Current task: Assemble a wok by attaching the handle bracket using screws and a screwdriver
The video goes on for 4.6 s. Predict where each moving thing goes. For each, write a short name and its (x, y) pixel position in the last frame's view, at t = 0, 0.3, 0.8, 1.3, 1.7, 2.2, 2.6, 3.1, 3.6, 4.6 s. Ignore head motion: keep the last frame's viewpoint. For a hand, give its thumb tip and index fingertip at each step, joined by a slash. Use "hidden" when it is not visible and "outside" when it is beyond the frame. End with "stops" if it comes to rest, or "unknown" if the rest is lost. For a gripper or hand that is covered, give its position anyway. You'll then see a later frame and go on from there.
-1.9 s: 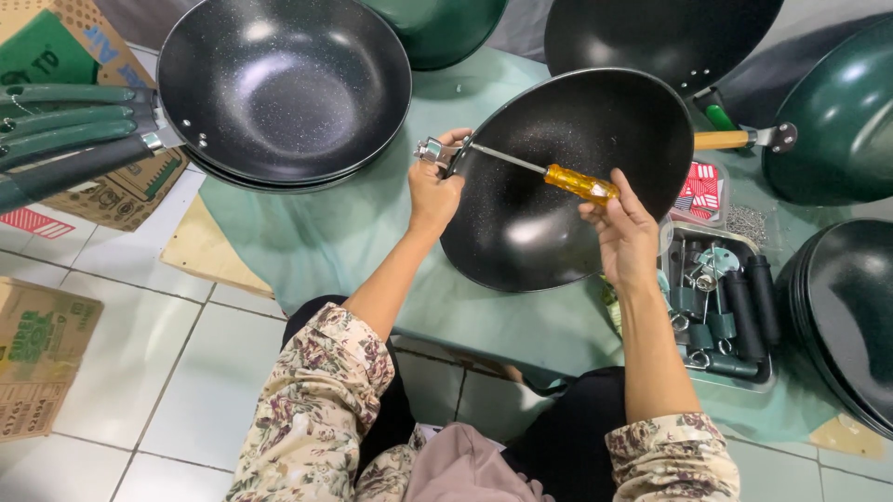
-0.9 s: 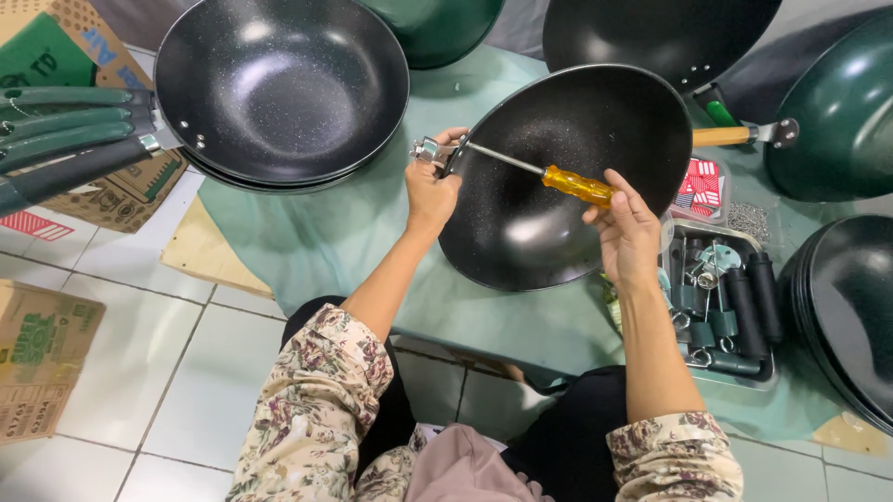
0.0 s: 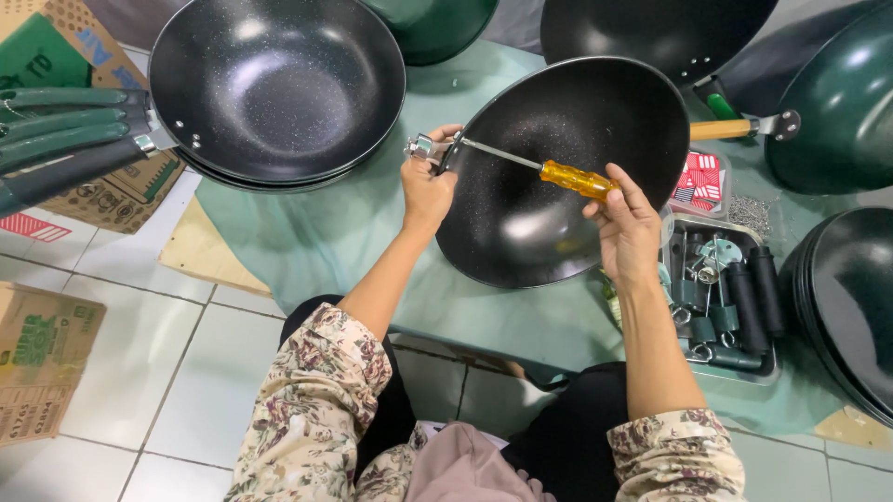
black speckled wok: (562, 172) (562, 173) (560, 174) (552, 175) (553, 176) (546, 174) stops
yellow-handled screwdriver: (546, 170) (542, 173) (536, 179) (533, 176) (534, 178) (531, 181) (521, 181) (520, 183) (512, 187) (520, 176)
metal handle bracket: (426, 148) (425, 151) (428, 148) (427, 138) (420, 137) (414, 131) stops
left hand: (461, 159)/(462, 129) (461, 160)/(461, 132) (458, 165)/(461, 129) (466, 142)/(460, 122) (439, 134)/(459, 121) (434, 127)/(454, 115) stops
right hand: (615, 190)/(616, 165) (613, 189)/(604, 175) (604, 193)/(586, 189) (601, 194)/(584, 188) (606, 194)/(591, 186) (604, 197)/(592, 188) (592, 197)/(583, 189) (590, 200)/(580, 192) (571, 206)/(562, 196) (583, 201)/(586, 175)

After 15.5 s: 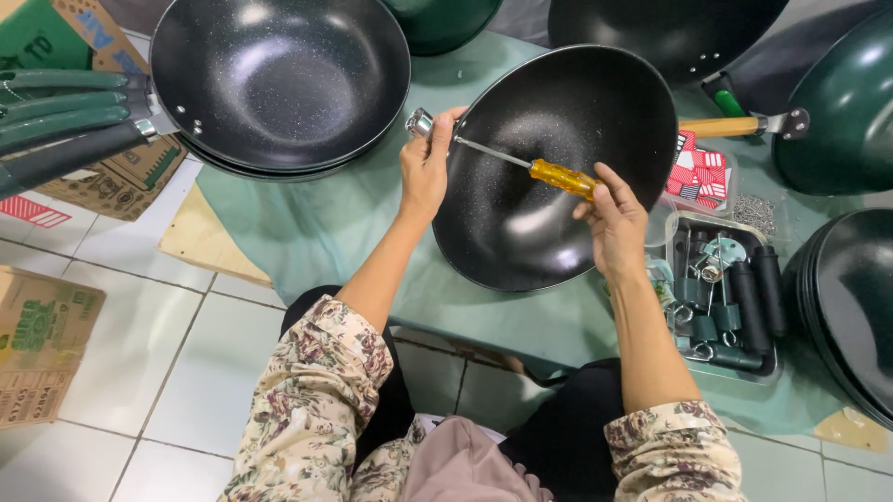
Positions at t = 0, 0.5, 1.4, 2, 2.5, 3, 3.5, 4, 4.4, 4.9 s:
black speckled wok: (555, 167) (549, 169) (547, 178) (548, 185) (550, 178) (542, 169) stops
yellow-handled screwdriver: (534, 167) (531, 163) (530, 165) (527, 164) (526, 162) (518, 161) stops
metal handle bracket: (421, 124) (418, 122) (418, 125) (416, 122) (412, 121) (397, 121) stops
left hand: (444, 120)/(466, 114) (439, 117)/(462, 111) (440, 123)/(462, 115) (439, 120)/(459, 113) (436, 120)/(456, 114) (424, 114)/(448, 108) stops
right hand: (601, 187)/(603, 165) (600, 184)/(603, 159) (597, 179)/(592, 163) (593, 187)/(592, 164) (596, 176)/(590, 162) (594, 175)/(587, 161) stops

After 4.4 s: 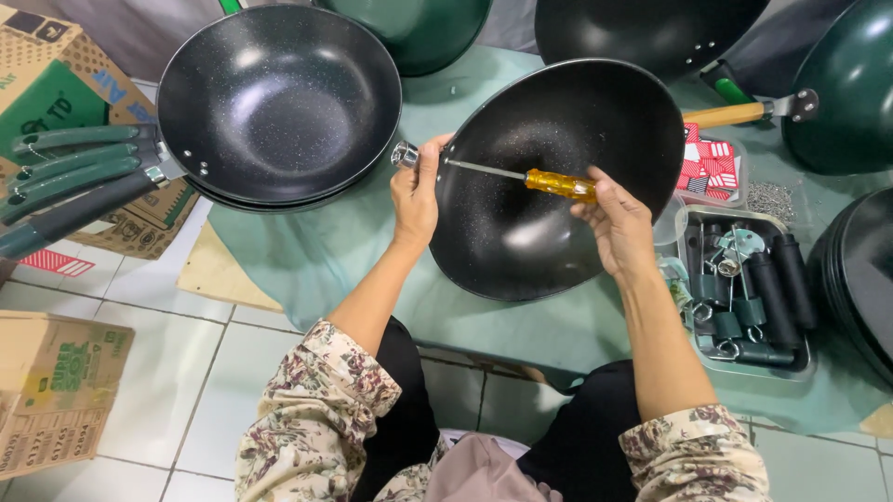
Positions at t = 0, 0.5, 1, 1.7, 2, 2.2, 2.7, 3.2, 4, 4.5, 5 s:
yellow-handled screwdriver: (527, 179) (526, 179) (522, 180) (521, 179) (519, 181) (518, 180) (516, 181) (516, 180) (516, 181) (525, 191) (514, 192)
right hand: (601, 184)/(595, 168) (601, 184)/(593, 173) (593, 187)/(589, 171) (593, 186)/(588, 171) (595, 181)/(579, 178) (584, 189)/(578, 178) (587, 185)/(572, 182) (585, 191)/(578, 173) (581, 190)/(572, 178) (599, 188)/(587, 179) (587, 190)/(576, 181)

